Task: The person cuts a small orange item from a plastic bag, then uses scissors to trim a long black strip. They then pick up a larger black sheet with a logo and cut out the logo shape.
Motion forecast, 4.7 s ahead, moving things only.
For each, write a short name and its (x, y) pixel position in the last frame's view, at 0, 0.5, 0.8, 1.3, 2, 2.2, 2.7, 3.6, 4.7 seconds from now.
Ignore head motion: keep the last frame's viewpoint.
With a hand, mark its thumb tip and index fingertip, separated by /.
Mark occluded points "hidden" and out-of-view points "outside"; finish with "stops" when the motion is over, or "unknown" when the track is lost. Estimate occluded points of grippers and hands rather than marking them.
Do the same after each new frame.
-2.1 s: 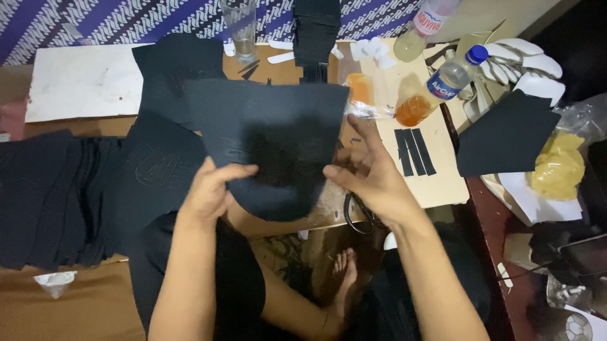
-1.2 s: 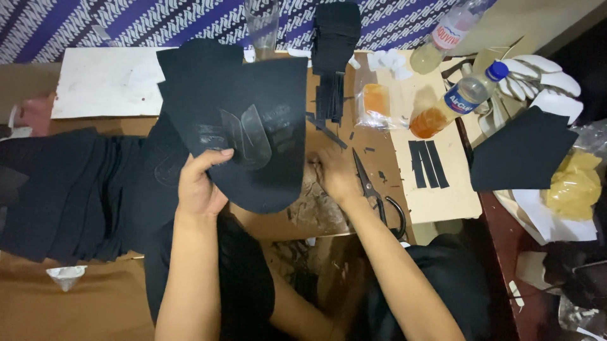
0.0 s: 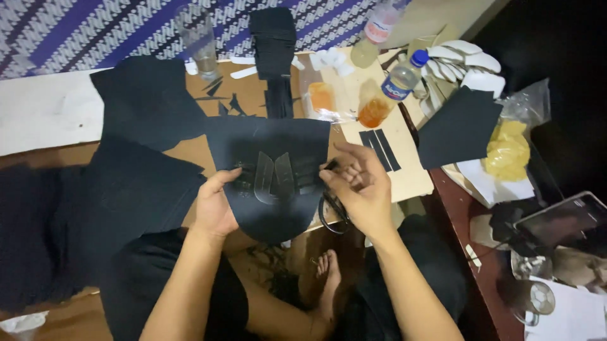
black fabric panel with logo: (270, 176) (272, 150) (271, 161) (274, 163) (280, 170) (279, 170) (276, 168) (284, 173) (283, 171)
small black strip: (329, 166) (332, 161) (331, 167) (321, 169) (312, 178) (311, 177) (311, 180) (313, 188) (309, 191)
left hand: (241, 169)/(256, 154) (252, 151)/(267, 145) (247, 167)/(260, 155) (258, 180)/(265, 165) (251, 184)/(256, 185) (252, 183)/(258, 183) (251, 183)/(253, 187) (255, 187)/(261, 186) (258, 183)/(266, 172)
right hand: (327, 177)/(339, 150) (333, 162)/(342, 154) (341, 164)/(351, 155) (326, 170)/(343, 157) (317, 178)/(335, 170) (314, 178)/(331, 171) (312, 180)/(334, 166) (326, 189)/(331, 148) (308, 196)/(316, 174)

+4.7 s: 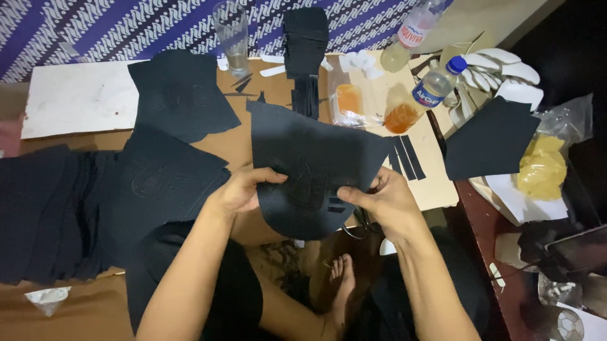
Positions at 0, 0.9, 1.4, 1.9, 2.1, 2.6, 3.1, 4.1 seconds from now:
black fabric panel with logo: (311, 170) (176, 96) (204, 109) (286, 176) (285, 201) (281, 195) stops
small black strip: (336, 192) hidden hidden (313, 181) (302, 208) stops
small black strip: hidden hidden hidden hidden (347, 168) (308, 197) stops
left hand: (285, 181)/(294, 170) (152, 90)/(145, 79) (178, 103)/(166, 93) (280, 172)/(275, 155) (267, 196)/(241, 171) (283, 229)/(295, 210) (280, 231)/(293, 211) (290, 220)/(300, 203)
right hand: (336, 197)/(344, 176) (307, 136)/(303, 128) (270, 187)/(270, 183) (361, 156)/(360, 135) (351, 170)/(362, 157) (312, 202)/(317, 191) (311, 205)/(323, 190) (310, 201)/(324, 191)

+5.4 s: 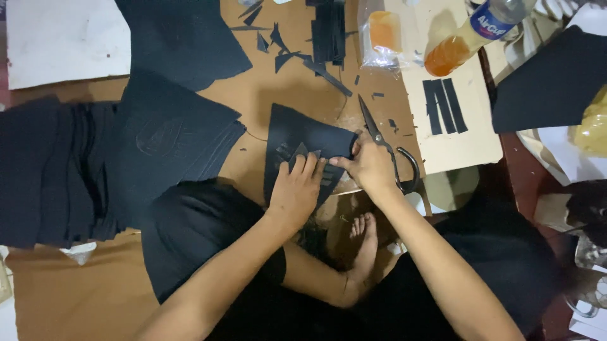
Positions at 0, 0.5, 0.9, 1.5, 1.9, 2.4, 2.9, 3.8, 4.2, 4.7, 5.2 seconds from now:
black fabric panel with logo: (303, 152) (309, 156) (310, 158) (303, 164) (288, 156) stops
large black scissors: (379, 140) (384, 150) (380, 161) (362, 238) (355, 218) (347, 210) (343, 207) (337, 206) (338, 208) (340, 210) (387, 196)
small black strip: (331, 161) (333, 159) (332, 162) (314, 153) (310, 143) stops
left hand: (315, 183)/(322, 163) (285, 137)/(258, 124) (300, 143)/(284, 136) (272, 169)/(270, 145) (315, 188)/(319, 163) stops
right hand: (333, 160)/(354, 155) (382, 178)/(402, 164) (377, 191)/(396, 168) (355, 246)/(349, 246) (350, 226)/(361, 243) (340, 229)/(349, 229) (333, 224)/(346, 222) (327, 225)/(347, 225) (329, 226)/(342, 227) (357, 235)/(350, 216) (377, 207)/(387, 210)

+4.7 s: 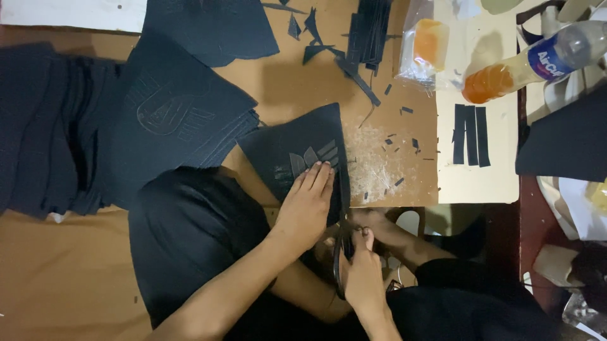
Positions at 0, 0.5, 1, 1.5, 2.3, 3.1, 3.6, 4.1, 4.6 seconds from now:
large black scissors: (345, 225) (402, 224) (381, 221) (347, 258) (367, 225) (360, 221) (357, 210) (351, 215) (345, 208)
left hand: (326, 201)/(332, 172) (325, 198)/(334, 172) (327, 177)/(330, 155) (317, 162)/(326, 176) (354, 206)/(333, 224) (320, 183)/(328, 153) stops
right hand: (357, 254)/(353, 232) (387, 232)/(396, 236) (394, 236)/(355, 238) (362, 276)/(333, 282) (361, 236)/(356, 242) (356, 227)/(353, 241) (345, 238)/(368, 209) (337, 232)/(351, 231) (329, 222)/(352, 204)

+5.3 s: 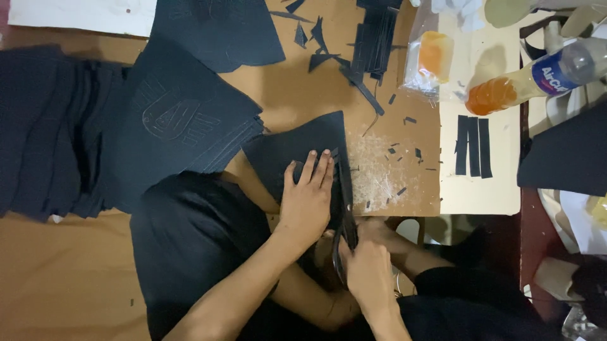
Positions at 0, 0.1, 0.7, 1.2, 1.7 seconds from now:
black fabric panel with logo: (301, 163) (300, 163) (301, 165) (304, 170) (312, 183)
large black scissors: (346, 216) (348, 216) (359, 229) (407, 184) (402, 180)
left hand: (326, 190)/(330, 160) (326, 193)/(330, 160) (324, 181)/(331, 152) (352, 195)/(346, 157) (303, 166)/(296, 131)
right hand: (341, 236)/(347, 225) (343, 237)/(352, 236) (349, 230)/(350, 243) (398, 208)/(426, 196) (395, 192)/(426, 191)

